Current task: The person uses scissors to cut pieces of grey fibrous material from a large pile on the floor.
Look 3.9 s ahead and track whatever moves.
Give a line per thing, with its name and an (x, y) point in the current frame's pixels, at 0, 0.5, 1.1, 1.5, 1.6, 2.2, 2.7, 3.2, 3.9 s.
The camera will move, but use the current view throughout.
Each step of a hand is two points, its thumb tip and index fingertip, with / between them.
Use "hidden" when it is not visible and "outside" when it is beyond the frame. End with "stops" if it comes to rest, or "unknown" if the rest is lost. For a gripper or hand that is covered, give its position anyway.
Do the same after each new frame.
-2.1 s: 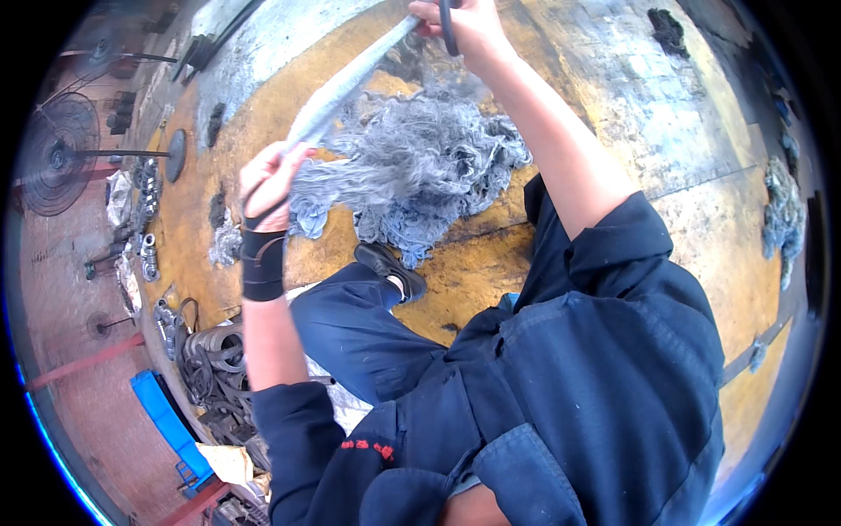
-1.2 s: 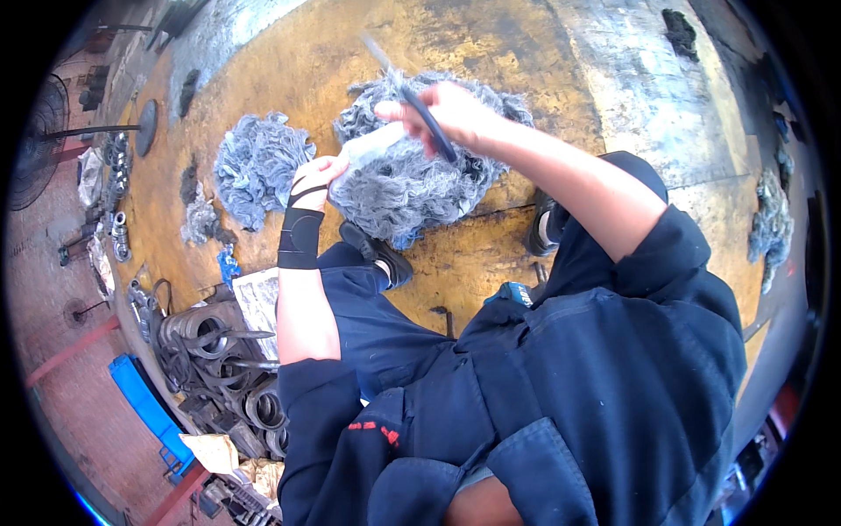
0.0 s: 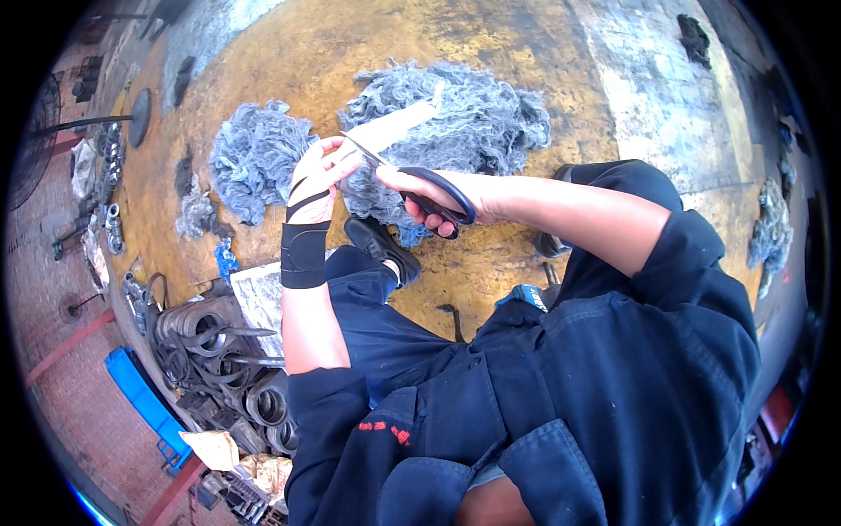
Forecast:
black-handled scissors: (410, 183) (412, 184) (414, 185) (424, 106) (402, 130) (561, 7) hidden hidden (181, 114)
grey fibrous fabric strip: (386, 129) (384, 137) (404, 145) (409, 160) (414, 163) (488, 72) (734, 43) (792, 155) (163, 215)
left hand: (353, 160)/(345, 139) (359, 171)/(365, 142) (379, 183)/(383, 164) (392, 200)/(390, 187) (396, 202)/(394, 187) (347, 163)/(346, 148) (304, 153)/(307, 146) (330, 167)/(326, 153) (381, 148)/(375, 143)
right hand: (381, 172)/(414, 211) (389, 184)/(440, 216) (389, 180)/(436, 213) (419, 140)/(418, 118) (427, 149)/(418, 133) (536, 5)/outside unknown

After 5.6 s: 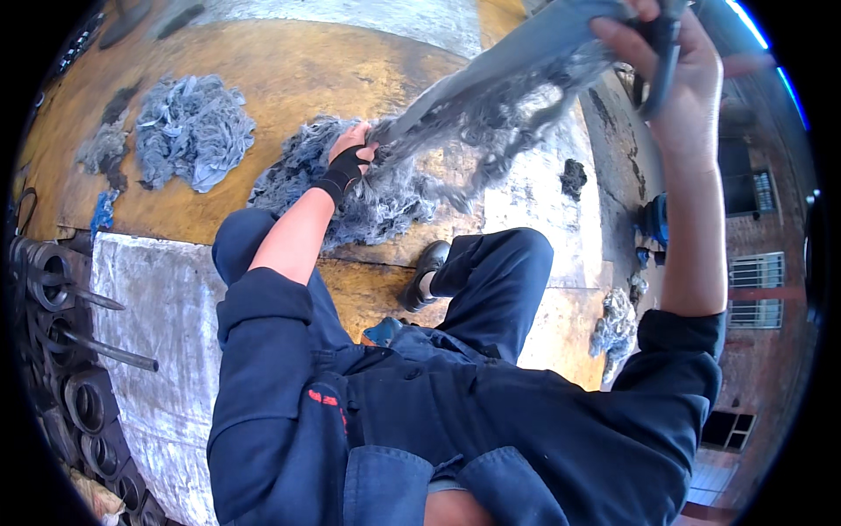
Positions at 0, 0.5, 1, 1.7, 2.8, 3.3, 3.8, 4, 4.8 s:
black-handled scissors: (666, 46) hidden hidden (703, 39) (531, 108) (410, 162) (374, 207) (372, 196) (382, 182)
grey fibrous fabric strip: (506, 76) (554, 34) (540, 49) (558, 35) (444, 129) (359, 161) (351, 159) (361, 159) (378, 155)
left hand: (377, 144)/(369, 133) (343, 110)/(339, 110) (305, 123)/(301, 124) (423, 114)/(407, 94) (352, 150)/(349, 151) (320, 153)/(320, 158) (310, 149)/(313, 152) (320, 149)/(322, 154) (349, 148)/(357, 145)

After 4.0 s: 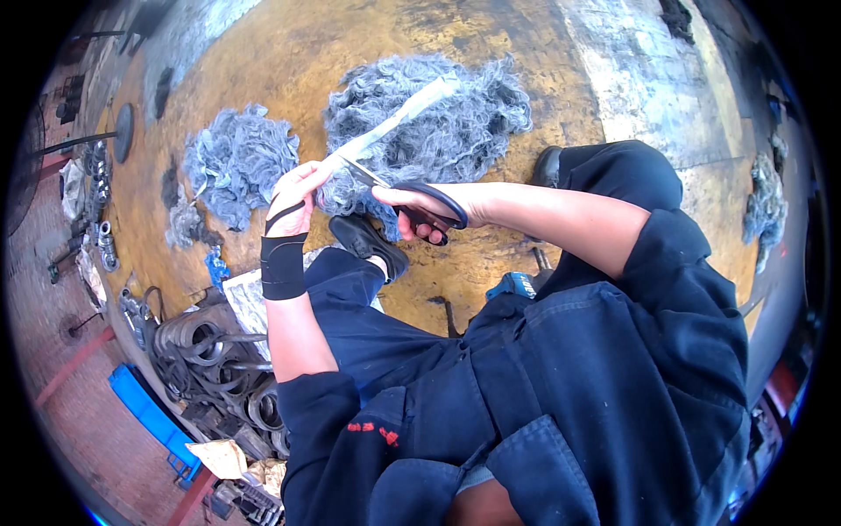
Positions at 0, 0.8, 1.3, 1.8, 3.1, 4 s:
black-handled scissors: (407, 196) (401, 189) (401, 117) (422, 79) hidden (220, 87)
grey fibrous fabric strip: (392, 122) (400, 118) (381, 155) (392, 121) (776, 149) (181, 246)
left hand: (324, 169)/(332, 169) (342, 164)/(356, 143) (358, 167)/(369, 167) (343, 154)/(357, 146) (333, 150)/(328, 121) (324, 139)/(321, 127)
right hand: (375, 191)/(411, 233) (373, 187)/(420, 219) (378, 149)/(414, 154) (439, 92)/(448, 86) unknown

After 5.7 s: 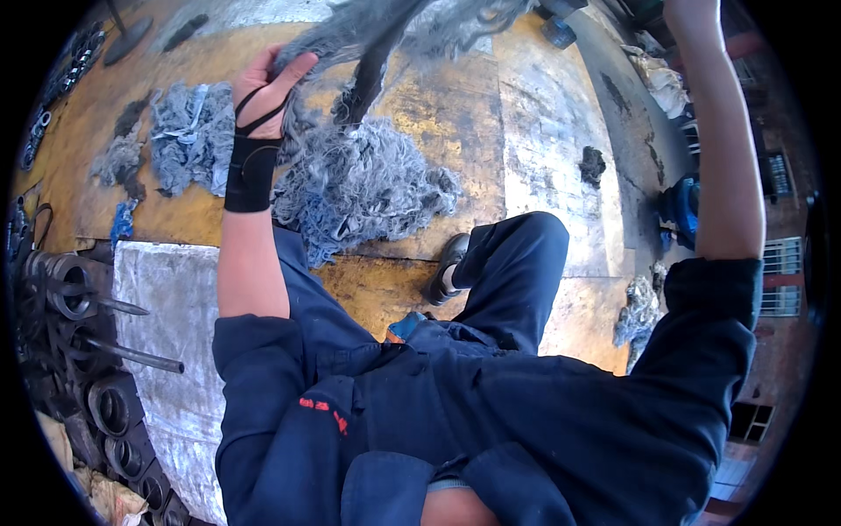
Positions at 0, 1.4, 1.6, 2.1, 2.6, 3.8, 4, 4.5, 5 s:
black-handled scissors: hidden (605, 90) (551, 98) (513, 107) (420, 155) (398, 182) (396, 182) (388, 174) (395, 169)
grey fibrous fabric strip: (388, 24) (483, 88) (434, 88) (421, 124) (379, 142) stops
left hand: (319, 59)/(317, 49) (378, 87)/(387, 87) (317, 70)/(327, 66) (344, 139)/(342, 141) (323, 138)/(329, 138) (321, 131)/(328, 129) (324, 131)/(330, 129) (343, 145)/(338, 131) (347, 148)/(345, 131)
right hand: outside (581, 83)/(587, 84) (529, 92)/(535, 94) (502, 105)/(515, 108) (409, 142)/(413, 185) (384, 169)/(401, 208) (382, 169)/(399, 209) (378, 160)/(387, 203) (383, 155)/(404, 198)

